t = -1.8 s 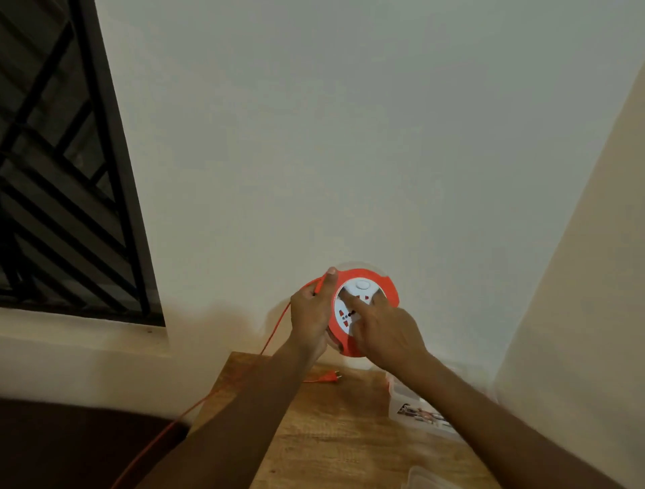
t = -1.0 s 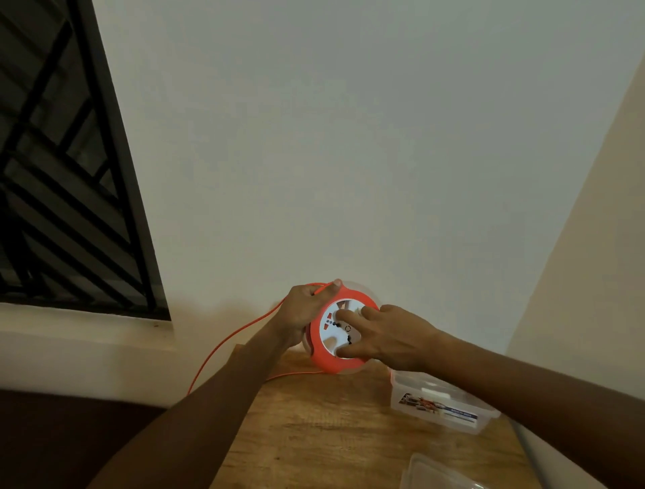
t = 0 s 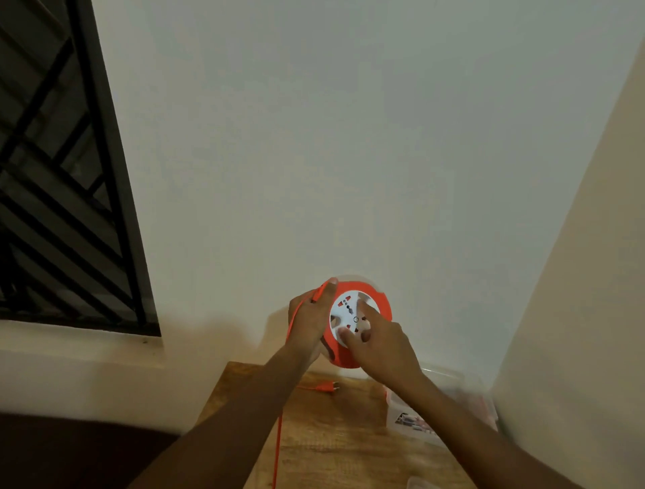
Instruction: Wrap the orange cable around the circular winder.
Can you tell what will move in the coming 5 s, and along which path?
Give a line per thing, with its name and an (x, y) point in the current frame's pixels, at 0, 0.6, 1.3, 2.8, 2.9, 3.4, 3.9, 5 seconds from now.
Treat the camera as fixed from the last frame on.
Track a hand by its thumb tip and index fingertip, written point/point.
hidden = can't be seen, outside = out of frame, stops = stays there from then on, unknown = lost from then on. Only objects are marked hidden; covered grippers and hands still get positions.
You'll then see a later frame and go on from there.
orange and white extension cord reel: (355, 321) (354, 340) (347, 342) (363, 323) (365, 316) (352, 326) (349, 337) (344, 334)
left hand: (335, 281)/(340, 292) (348, 291)/(349, 302) (356, 291)/(353, 300) (349, 279)/(350, 288) (343, 273)/(346, 282) (335, 280)/(338, 289) (348, 288)/(346, 297) (341, 289)/(343, 294)
right hand: (343, 324)/(356, 299) (386, 366)/(356, 354) (362, 371)/(332, 350) (365, 345)/(338, 307) (352, 329)/(350, 286) (375, 359)/(352, 347) (364, 363)/(336, 347) (358, 373)/(349, 355)

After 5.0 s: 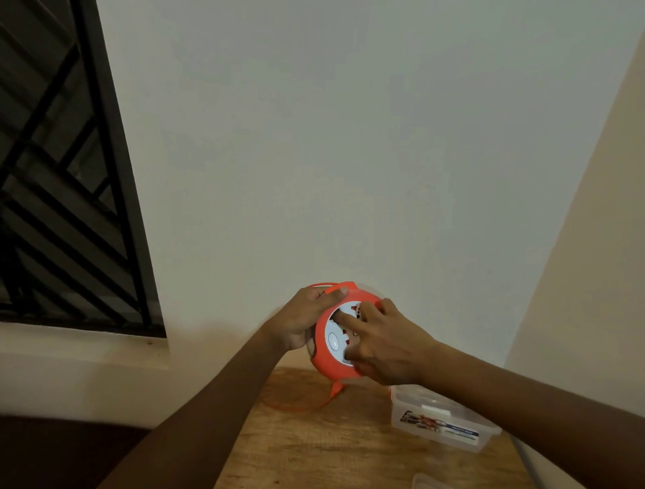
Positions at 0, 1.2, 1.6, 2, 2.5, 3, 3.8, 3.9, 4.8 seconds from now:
orange and white extension cord reel: (349, 333) (364, 325) (362, 306) (353, 325) (353, 350) (347, 336) (338, 369) (340, 374) (365, 374)
left hand: (344, 288)/(347, 293) (349, 280)/(351, 287) (349, 271)/(348, 276) (339, 284)/(342, 292) (343, 307)/(346, 311) (324, 301)/(327, 306) (335, 324)/(338, 337) (338, 329)/(342, 340) (370, 327)/(369, 340)
right hand: (362, 371)/(353, 353) (368, 358)/(350, 310) (351, 290)/(375, 288) (364, 325)/(365, 313) (361, 380)/(331, 357) (335, 352)/(332, 311) (371, 386)/(343, 386) (369, 388)/(343, 390) (379, 409)/(375, 393)

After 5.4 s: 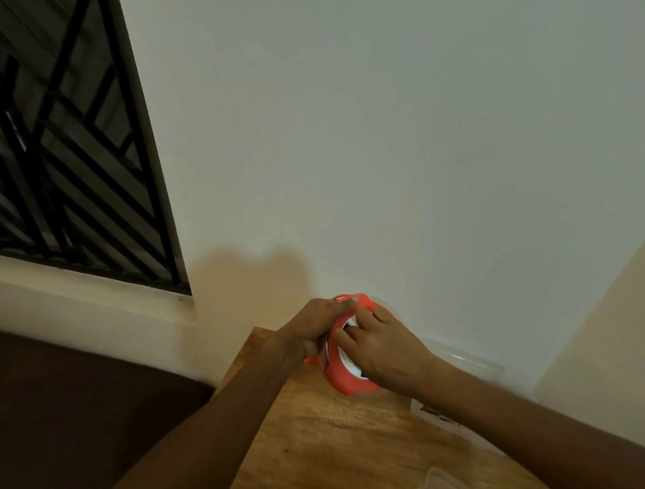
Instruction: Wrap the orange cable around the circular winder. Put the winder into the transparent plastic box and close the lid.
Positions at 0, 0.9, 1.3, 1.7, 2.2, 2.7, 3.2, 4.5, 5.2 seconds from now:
orange and white extension cord reel: (357, 345) (361, 327) (359, 347) (364, 345) (373, 330) (344, 335) (292, 385) (287, 391) (287, 391)
transparent plastic lid: (443, 480) (443, 480) (443, 480) (443, 480) (443, 480) (443, 480) (443, 480) outside outside
left hand: (356, 302)/(360, 317) (340, 292)/(349, 302) (355, 301)/(360, 313) (358, 299)/(365, 309) (357, 293)/(363, 297) (321, 301)/(331, 314) (272, 383)/(274, 374) (427, 377)/(416, 375) (419, 387)/(411, 387)
right hand: (357, 349)/(344, 335) (356, 339)/(356, 324) (362, 370)/(348, 344) (361, 368)/(354, 320) (351, 326)/(372, 302) (361, 345)/(367, 346) (303, 395)/(316, 389) outside outside

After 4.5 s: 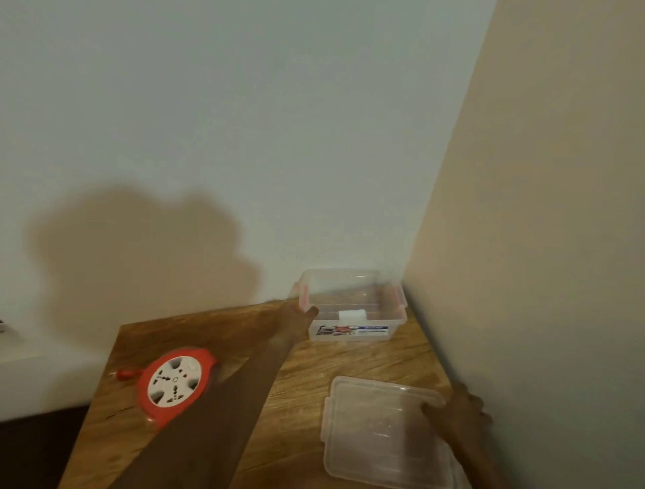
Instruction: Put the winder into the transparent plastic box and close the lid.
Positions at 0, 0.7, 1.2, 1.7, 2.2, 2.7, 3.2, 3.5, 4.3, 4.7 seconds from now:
transparent plastic box: (353, 305) (354, 304) (347, 312) (281, 349) (267, 350) stops
transparent plastic lid: (388, 432) (389, 423) (375, 418) (303, 481) (291, 483) (284, 451) (282, 447) stops
left hand: (316, 307)/(307, 309) (311, 319)/(306, 320) (303, 326)/(300, 327) (226, 379)/(229, 383) (210, 377)/(208, 382) (212, 376)/(210, 378) (211, 376)/(209, 379) (212, 374)/(210, 374) (161, 355)/(162, 360) (149, 375)/(144, 390)
right hand: (423, 407)/(450, 395) (433, 418)/(431, 404) (420, 399)/(419, 390) (355, 441)/(351, 424) (347, 440)/(343, 437) (341, 412)/(340, 412) (334, 413)/(335, 402) (333, 414)/(333, 408) (165, 409)/(176, 384) (152, 411)/(187, 377)

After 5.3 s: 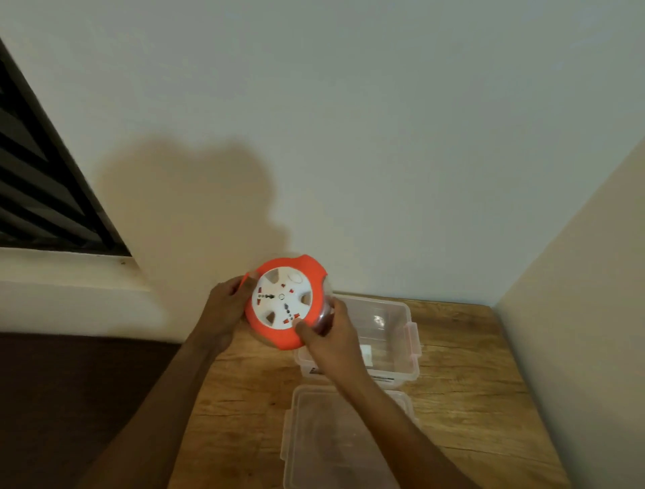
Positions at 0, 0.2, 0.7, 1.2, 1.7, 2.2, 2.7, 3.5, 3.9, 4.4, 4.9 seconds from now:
orange and white extension cord reel: (285, 300) (351, 299) (368, 324) (361, 346) stops
transparent plastic lid: (345, 444) (345, 444) (345, 444) (345, 444) (345, 444) (361, 449) (384, 351) (366, 346) (360, 340) stops
left hand: (253, 273)/(264, 282) (322, 277)/(332, 288) (346, 300)/(357, 307) (349, 320)/(358, 329) (320, 339)/(323, 333) (288, 431)/(295, 430) (284, 345)/(289, 329) (300, 354)/(298, 336) (296, 340)/(298, 328) (303, 293)/(304, 313) (296, 292)/(304, 320)
right hand: (292, 320)/(318, 294) (363, 323)/(380, 302) (383, 331)/(397, 323) (375, 341)/(388, 329) (420, 352)/(426, 347) (433, 453)/(423, 439) (470, 362)/(469, 344) (422, 360)/(426, 345) (417, 348)/(420, 337) (419, 314)/(409, 335) (422, 318)/(409, 343)

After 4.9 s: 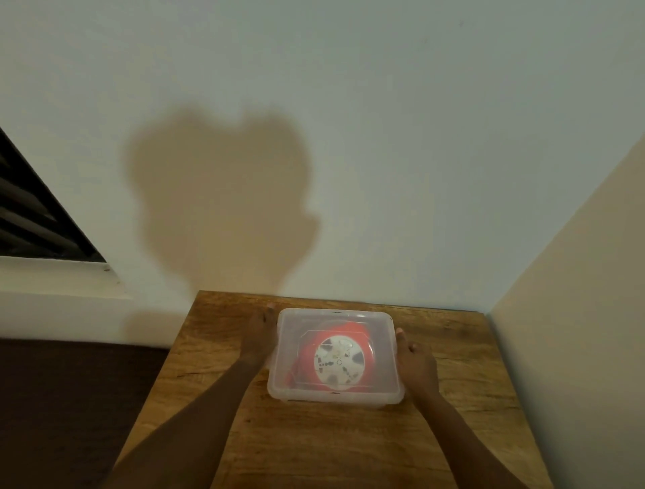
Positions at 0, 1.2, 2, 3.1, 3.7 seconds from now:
orange and white extension cord reel: (339, 359) (340, 360) (339, 363) (466, 316) (465, 322)
transparent plastic box: (336, 359) (334, 362) (336, 365) (457, 322) (457, 325)
transparent plastic lid: (336, 355) (335, 356) (335, 357) (462, 310) (463, 316)
left hand: (269, 305)/(278, 333) (267, 331)/(281, 348) (285, 347)/(277, 339) (396, 300)/(407, 296) (419, 311)/(412, 308)
right hand: (401, 331)/(388, 358) (392, 357)/(399, 346) (394, 357)/(399, 343) (528, 322)/(513, 320) (523, 324)/(521, 309)

